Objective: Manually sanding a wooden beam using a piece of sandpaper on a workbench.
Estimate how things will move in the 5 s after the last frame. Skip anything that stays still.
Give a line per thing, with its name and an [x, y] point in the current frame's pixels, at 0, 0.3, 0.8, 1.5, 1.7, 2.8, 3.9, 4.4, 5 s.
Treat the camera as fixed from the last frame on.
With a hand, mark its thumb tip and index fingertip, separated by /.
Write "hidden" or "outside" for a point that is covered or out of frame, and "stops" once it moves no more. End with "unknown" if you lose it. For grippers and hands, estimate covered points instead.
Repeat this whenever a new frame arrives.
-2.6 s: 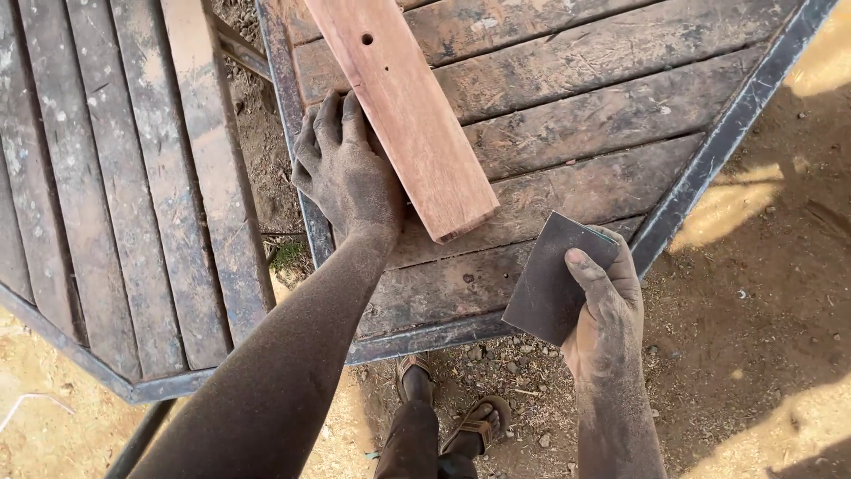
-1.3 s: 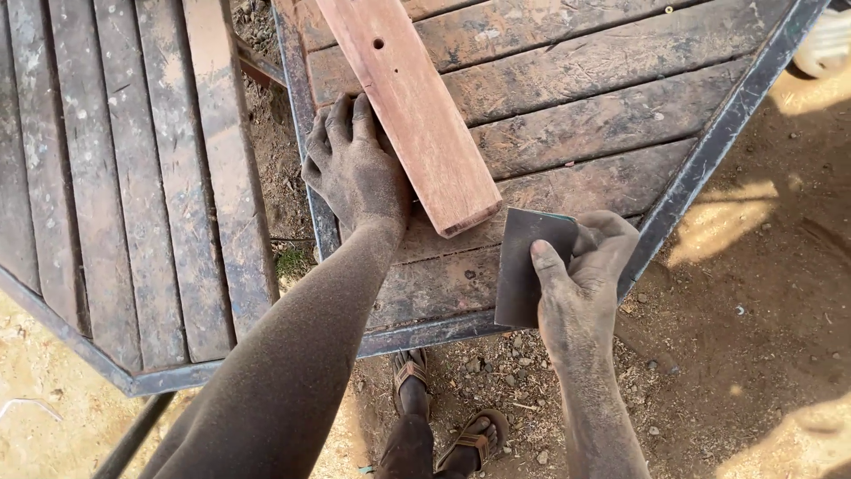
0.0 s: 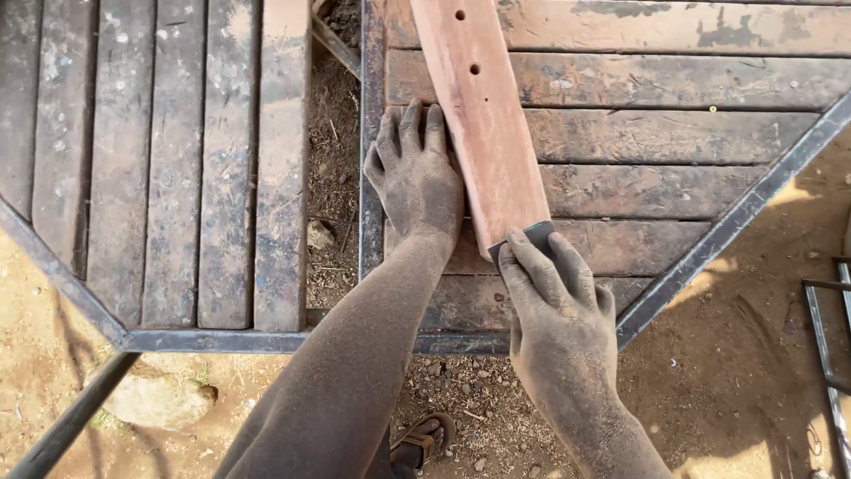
dark folded sandpaper: [529, 259] [534, 265] [550, 250] [523, 189] [517, 168] [488, 38] [512, 177] [516, 195] [521, 153]
right hand: [520, 308]/[504, 249] [522, 310]/[508, 257] [520, 287]/[518, 246] [504, 236]/[487, 186] [499, 211]/[485, 170] [466, 82]/[462, 34] [490, 214]/[483, 172] [501, 232]/[490, 187] [493, 193]/[488, 152]

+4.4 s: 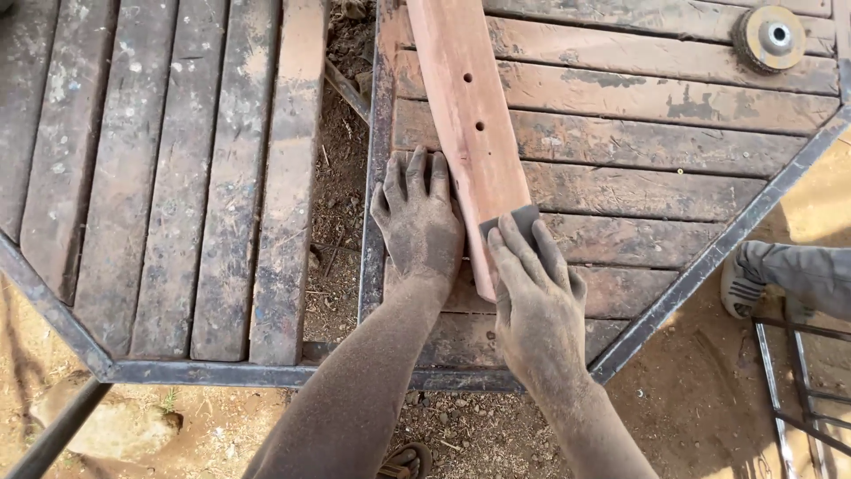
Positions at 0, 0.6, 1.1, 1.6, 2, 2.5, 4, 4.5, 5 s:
dark folded sandpaper: [517, 243] [525, 209] outside [482, 37] outside outside outside outside outside
left hand: [444, 196]/[440, 159] [443, 175]/[443, 144] [413, 39]/[395, 17] [387, 16]/[377, 57] [388, 22]/[375, 60] [388, 17]/[378, 48] [388, 31]/[375, 50] [388, 25]/[375, 50] [383, 7]/[375, 47]
right hand: [502, 277]/[494, 235] [499, 243]/[496, 206] [458, 12]/outside [465, 80]/[452, 37] outside outside outside outside outside

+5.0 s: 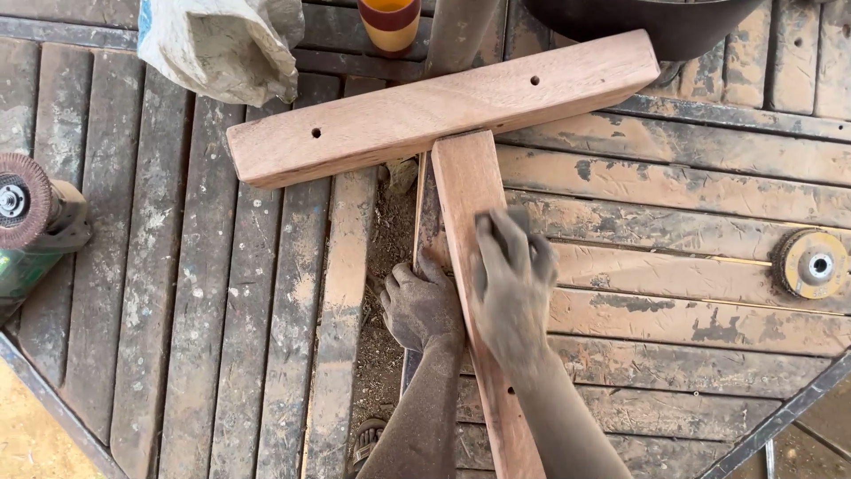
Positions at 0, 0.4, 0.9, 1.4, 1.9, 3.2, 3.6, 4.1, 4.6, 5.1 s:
dark folded sandpaper: [507, 234] [521, 301] [506, 167] [511, 288] [528, 406] [535, 355] outside outside outside outside
right hand: [477, 257]/[480, 226] [493, 332]/[496, 297] [470, 189]/[482, 157] [492, 332]/[490, 284] [507, 440]/[504, 400] [510, 373]/[523, 334] outside/[570, 461] outside outside/[576, 446] outside

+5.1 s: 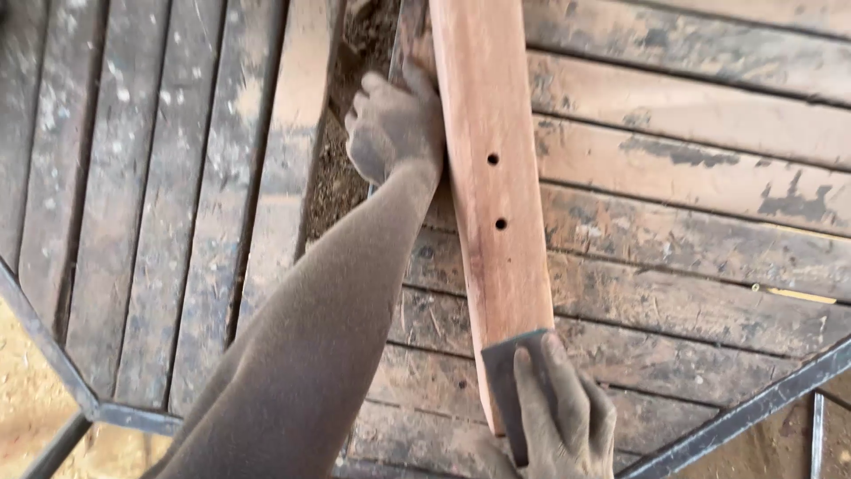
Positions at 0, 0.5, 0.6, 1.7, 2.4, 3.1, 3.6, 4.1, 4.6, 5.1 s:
dark folded sandpaper: [523, 382] [530, 395] [527, 393] [522, 431] [525, 430] [519, 463] [520, 447] [515, 426] [514, 426] [514, 374]
left hand: [406, 61]/[387, 94] [414, 66]/[388, 93] [416, 78]/[390, 96] [422, 129]/[380, 115] [428, 141]/[374, 105] [422, 142]/[378, 118] [426, 139]/[375, 111] [427, 135]/[378, 106] [426, 138]/[380, 106] [421, 81]/[378, 108]
right hand: [472, 430]/[525, 355] [515, 392]/[507, 383] [504, 403]/[506, 384] [482, 456]/[487, 411] [478, 474]/[487, 405] outside/[480, 443] [481, 476]/[483, 430] [473, 458]/[476, 405] [473, 460]/[476, 409] [465, 411]/[474, 354]

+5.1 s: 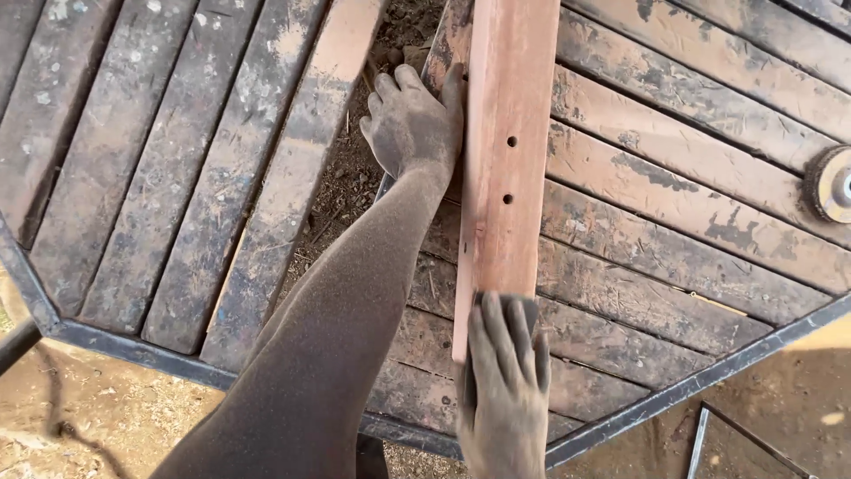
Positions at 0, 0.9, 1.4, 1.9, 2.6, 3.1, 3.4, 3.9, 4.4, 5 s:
dark folded sandpaper: [504, 330] [526, 42] outside outside outside outside outside outside outside outside
left hand: [458, 65]/[407, 82] [458, 51]/[413, 72] [463, 41]/[419, 69] [468, 39]/[425, 68] [460, 40]/[424, 74] [472, 40]/[429, 66] stops
right hand: [455, 361]/[473, 308] [478, 70]/[493, 14] [490, 20]/outside outside [506, 7]/outside [483, 7]/outside outside outside outside outside

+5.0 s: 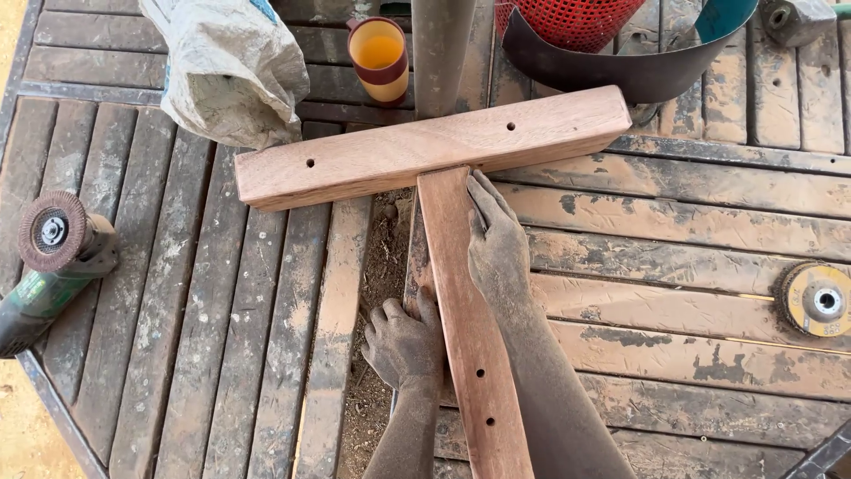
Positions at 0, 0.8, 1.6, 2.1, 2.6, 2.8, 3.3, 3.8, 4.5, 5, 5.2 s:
dark folded sandpaper: [479, 200] [490, 315] [522, 377] [517, 399] [503, 374] [496, 371] [492, 333] [501, 376] outside outside outside
left hand: [427, 292]/[402, 312] [427, 292]/[402, 314] [425, 298]/[400, 314] [424, 298]/[396, 315] [427, 299]/[399, 318] [425, 297]/[397, 315] [420, 298]/[399, 314] [423, 302]/[401, 315] [436, 381]/[398, 367] stops
right hand: [474, 212]/[469, 177] [483, 327]/[478, 292] [513, 384]/[509, 345] [509, 406]/[503, 372] [497, 383]/[490, 350] [493, 380]/[484, 350] [487, 343]/[481, 308] [500, 385]/[496, 350] outside outside outside

